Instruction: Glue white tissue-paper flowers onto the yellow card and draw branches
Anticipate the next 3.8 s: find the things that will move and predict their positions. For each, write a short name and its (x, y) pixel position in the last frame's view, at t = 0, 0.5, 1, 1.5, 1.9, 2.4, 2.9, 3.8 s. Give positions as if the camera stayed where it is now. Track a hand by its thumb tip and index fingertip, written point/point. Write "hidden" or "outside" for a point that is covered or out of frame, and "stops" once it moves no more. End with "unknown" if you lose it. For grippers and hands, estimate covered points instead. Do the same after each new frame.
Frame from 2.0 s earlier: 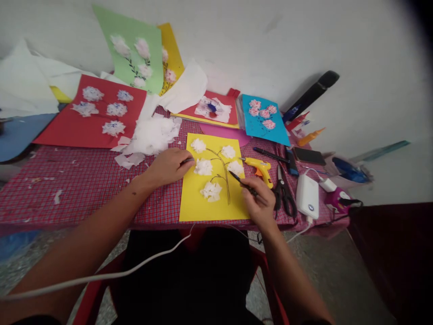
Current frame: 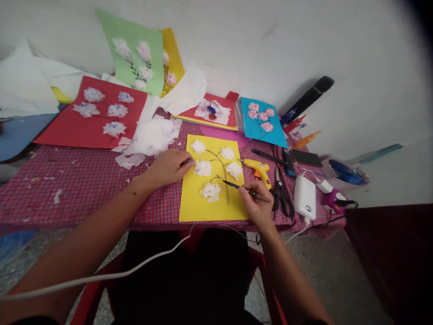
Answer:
black pen: (239, 188) (238, 167) (232, 158) (228, 161) stops
right hand: (241, 189)/(243, 191) (239, 166)/(240, 171) (230, 160)/(228, 159) (228, 161)/(226, 162) stops

